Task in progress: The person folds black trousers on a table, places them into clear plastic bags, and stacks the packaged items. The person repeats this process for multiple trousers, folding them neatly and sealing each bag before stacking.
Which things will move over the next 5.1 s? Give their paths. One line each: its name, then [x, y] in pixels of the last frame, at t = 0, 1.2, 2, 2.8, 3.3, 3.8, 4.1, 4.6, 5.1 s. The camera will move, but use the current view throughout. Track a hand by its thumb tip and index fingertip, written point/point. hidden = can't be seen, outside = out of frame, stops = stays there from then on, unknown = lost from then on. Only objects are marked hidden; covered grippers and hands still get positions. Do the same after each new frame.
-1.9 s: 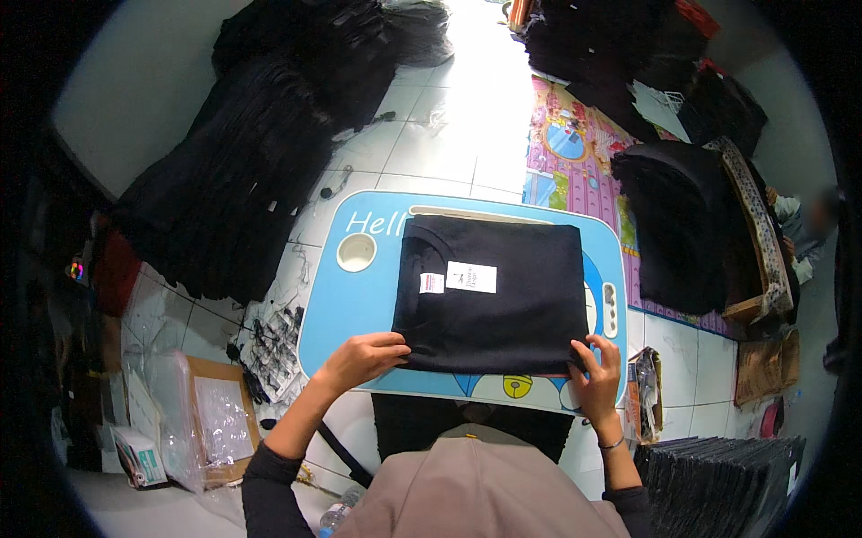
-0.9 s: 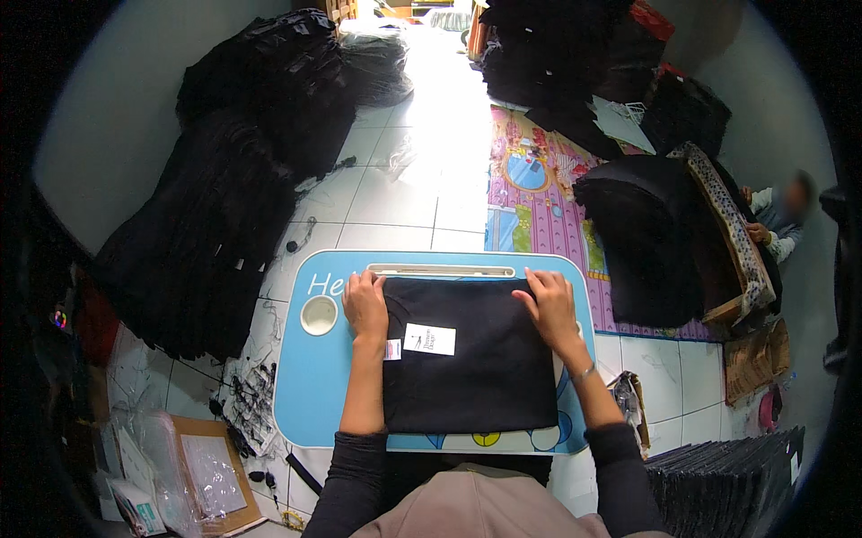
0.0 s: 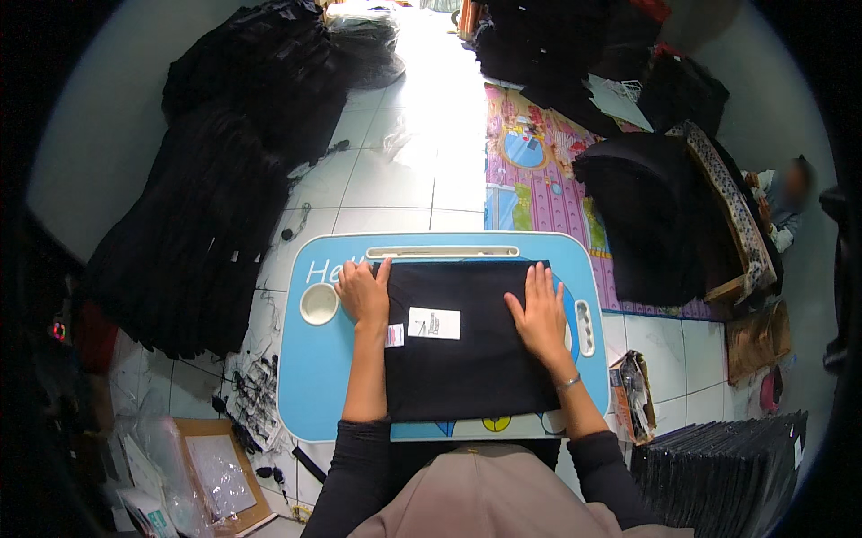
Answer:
folded black garment with white tag: [469, 340] [453, 339] [452, 336] [507, 292] [514, 299] [505, 308] [506, 312] [531, 317] [546, 341]
clear plastic bag: [215, 464] [215, 464] [215, 464] [204, 478] [193, 467] [183, 468] [239, 342] [361, 366] [392, 314]
left hand: [388, 261]/[369, 272] [373, 391]/[385, 376] [388, 291]/[376, 316] [170, 432]/[163, 433] [170, 440]/[170, 437] [152, 434]/[162, 452] [317, 338]/[313, 314] [438, 438]/[417, 399] [400, 372]/[393, 339]
right hand: [507, 296]/[535, 267] [554, 388]/[545, 372] [495, 290]/[490, 290] [506, 256]/[498, 232] [508, 258]/[500, 235] [502, 264]/[497, 241] [510, 268]/[509, 244] [533, 264]/[538, 240] [536, 290]/[535, 251]

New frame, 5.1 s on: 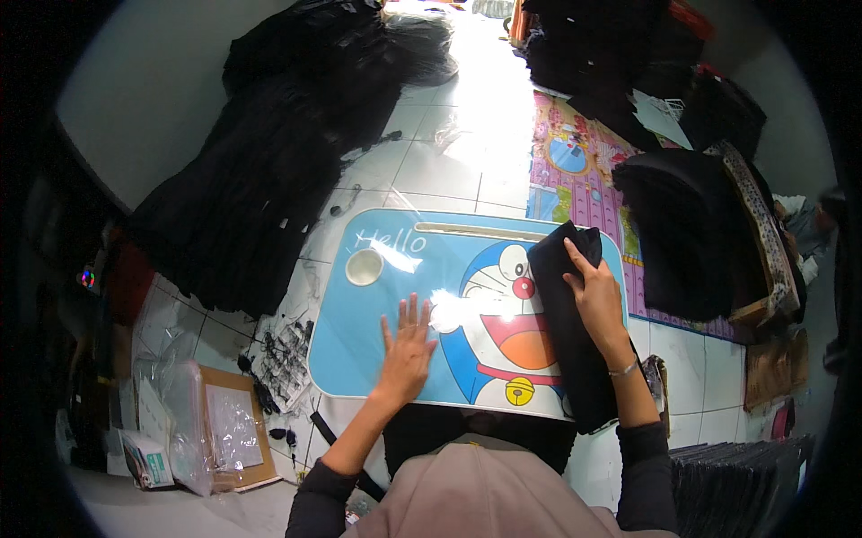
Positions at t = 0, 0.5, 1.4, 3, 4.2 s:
folded black garment with white tag: [574, 327] [548, 359] [536, 388] [513, 278] [477, 298]
clear plastic bag: [431, 289] [409, 295] [426, 297] [487, 291] [473, 298]
left hand: [432, 342]/[430, 309] [448, 306]/[452, 296] [490, 324]/[491, 285] [458, 379]/[454, 379] [440, 361]/[433, 351]
right hand: [569, 276]/[570, 240] [542, 335]/[544, 283] [504, 363]/[486, 324] [555, 330]/[560, 325] [412, 274]/[397, 252]

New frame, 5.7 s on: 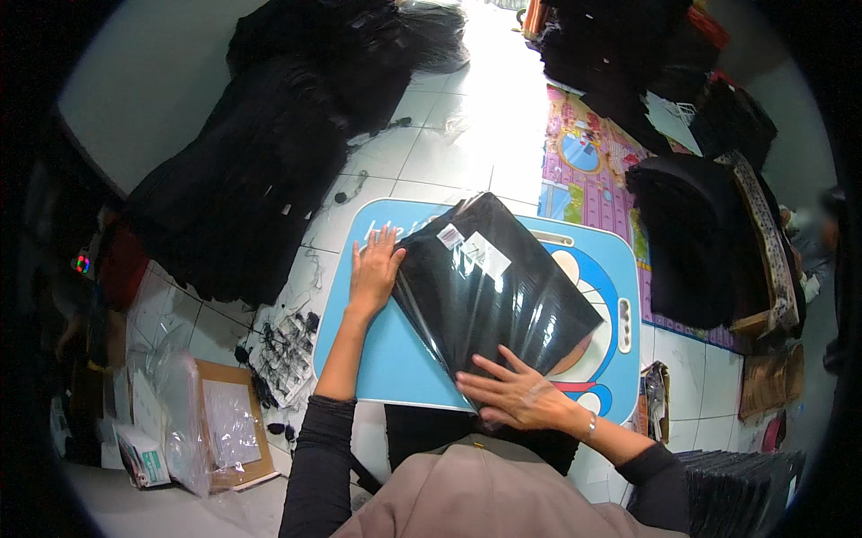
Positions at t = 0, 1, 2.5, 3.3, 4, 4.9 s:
folded black garment with white tag: [492, 296] [567, 213] [498, 348] [544, 300] [543, 312] [505, 322]
clear plastic bag: [492, 300] [567, 213] [498, 348] [544, 300] [542, 315] [505, 325]
left hand: [404, 253]/[391, 229] [370, 307]/[343, 282] [410, 405]/[424, 395] [370, 270]/[393, 237] [378, 347]/[409, 326] [495, 300]/[474, 264]
right hand: [481, 409]/[459, 384] [581, 199]/[594, 199] [531, 389]/[527, 323] [656, 301]/[661, 287] [665, 314]/[660, 309] [523, 301]/[543, 267]

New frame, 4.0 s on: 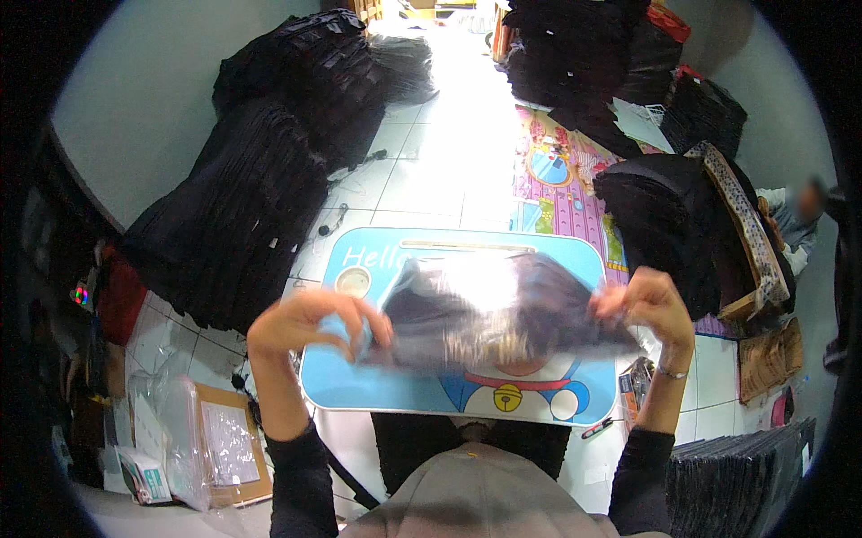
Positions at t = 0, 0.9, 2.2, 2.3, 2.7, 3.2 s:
folded black garment with white tag: [492, 309] [479, 332] [474, 296] stops
clear plastic bag: [492, 312] [479, 334] [475, 301] stops
left hand: [345, 346]/[371, 328] [467, 312]/[446, 281] [406, 386]/[392, 367] [403, 385]/[393, 363] [423, 401]/[413, 372] [413, 387]/[407, 383]
right hand: [623, 302]/[618, 298] [493, 311]/[510, 277] [414, 389]/[419, 384] [411, 387]/[415, 381] [557, 390]/[559, 391] [565, 379]/[566, 358]

